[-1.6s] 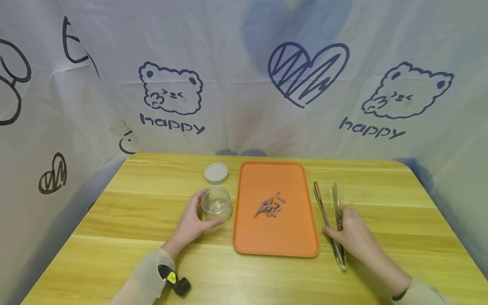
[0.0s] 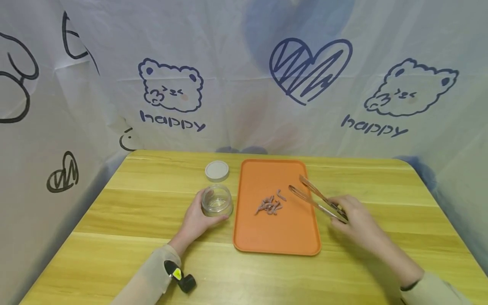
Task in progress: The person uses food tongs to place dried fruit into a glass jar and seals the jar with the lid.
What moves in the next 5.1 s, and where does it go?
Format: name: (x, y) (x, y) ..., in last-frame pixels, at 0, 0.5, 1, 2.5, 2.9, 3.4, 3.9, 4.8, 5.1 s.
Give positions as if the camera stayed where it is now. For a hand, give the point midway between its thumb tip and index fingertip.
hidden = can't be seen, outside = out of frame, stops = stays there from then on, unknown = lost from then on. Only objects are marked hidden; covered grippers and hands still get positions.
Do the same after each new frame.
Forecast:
metal food tongs: (326, 205) (316, 210) (316, 210) (314, 204) (298, 196) (264, 196) (255, 202) (296, 199) (316, 204)
purple dried fruit strip: (281, 196) (281, 196) (281, 195) (276, 189) (258, 181) (224, 184) (217, 194) (219, 203) (219, 203)
right hand: (323, 206) (312, 210) (311, 211) (310, 204) (295, 196) (264, 196) (253, 203) (295, 197) (313, 203)

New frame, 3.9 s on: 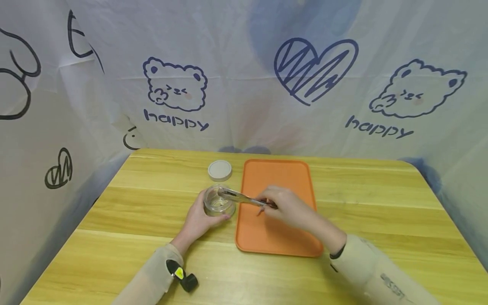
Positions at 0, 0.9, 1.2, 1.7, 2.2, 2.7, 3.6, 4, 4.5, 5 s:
metal food tongs: (258, 202) (300, 200) (319, 205) (325, 213) (322, 211) (321, 211) (327, 211) (332, 209) (332, 203) (317, 193)
purple dried fruit strip: hidden hidden hidden hidden hidden (280, 206) (285, 207) (287, 206) (287, 198) (271, 188)
right hand: (256, 203) (298, 198) (316, 204) (320, 211) (317, 209) (316, 210) (323, 210) (327, 208) (327, 202) (314, 193)

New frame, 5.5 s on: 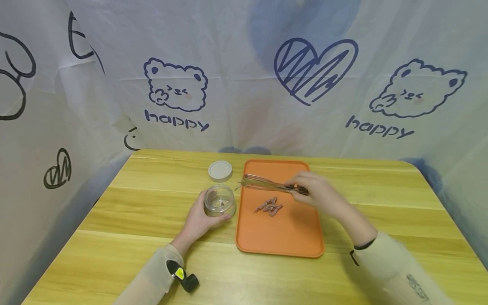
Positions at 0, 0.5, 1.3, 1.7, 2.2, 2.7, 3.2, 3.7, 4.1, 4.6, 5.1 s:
metal food tongs: (284, 188) (263, 190) (290, 190) (316, 200) (317, 207) (319, 210) (322, 209) (320, 205) (318, 201) (303, 193) (280, 187)
purple dried fruit strip: (239, 187) (218, 194) hidden hidden hidden hidden hidden hidden hidden hidden hidden
purple dried fruit strip: hidden hidden hidden hidden hidden (276, 208) (278, 207) (276, 202) (273, 198) (256, 190) (234, 186)
right hand: (284, 188) (262, 189) (287, 190) (312, 199) (315, 205) (315, 208) (319, 208) (317, 204) (315, 200) (301, 192) (279, 187)

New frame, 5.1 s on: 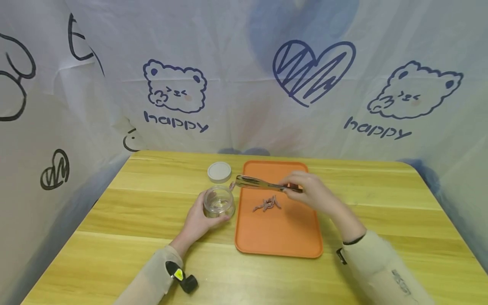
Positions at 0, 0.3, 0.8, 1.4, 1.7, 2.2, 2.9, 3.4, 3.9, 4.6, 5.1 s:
metal food tongs: (279, 187) (266, 190) (262, 194) (288, 190) (311, 202) (316, 210) (316, 212) (319, 209) (321, 206) (299, 191) (267, 192)
purple dried fruit strip: (233, 186) (221, 192) (217, 203) hidden hidden hidden hidden hidden hidden hidden hidden
purple dried fruit strip: (278, 205) (278, 205) (278, 205) (278, 205) (278, 205) (278, 205) (277, 204) (277, 201) (278, 195) (254, 183) (222, 189)
right hand: (278, 188) (265, 190) (261, 194) (285, 190) (307, 201) (313, 209) (311, 210) (314, 208) (316, 204) (295, 191) (265, 193)

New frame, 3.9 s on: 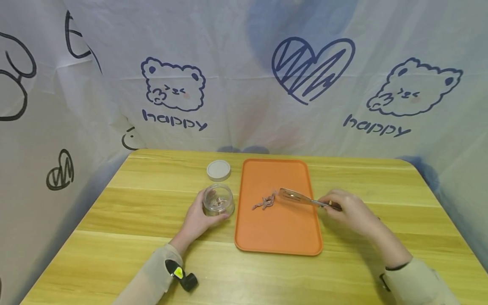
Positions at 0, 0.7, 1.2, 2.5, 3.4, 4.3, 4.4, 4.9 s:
metal food tongs: (320, 204) (298, 190) (266, 190) (300, 193) (314, 191) (315, 195) (316, 195) (311, 193)
purple dried fruit strip: (278, 193) (253, 181) (221, 187) hidden hidden hidden hidden hidden
right hand: (315, 202) (294, 190) (264, 191) (295, 193) (307, 191) (308, 194) (309, 194) (305, 193)

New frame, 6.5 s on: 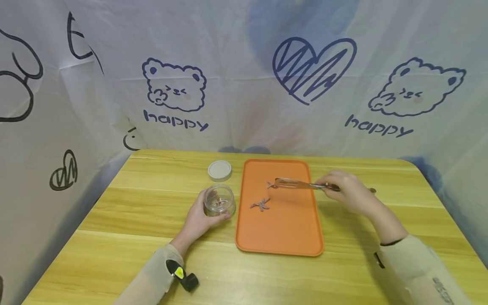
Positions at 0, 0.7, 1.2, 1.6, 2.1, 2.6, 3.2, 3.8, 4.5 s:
metal food tongs: (319, 186) (281, 180) (263, 186) (266, 184) (300, 192) (305, 203) (305, 205) (304, 206) (309, 201)
pinch of purple dried fruit strips: (271, 186) (232, 183) (218, 194) (219, 204) hidden hidden hidden hidden hidden
right hand: (313, 186) (278, 179) (260, 184) (264, 184) (294, 192) (300, 201) (299, 203) (300, 204) (303, 199)

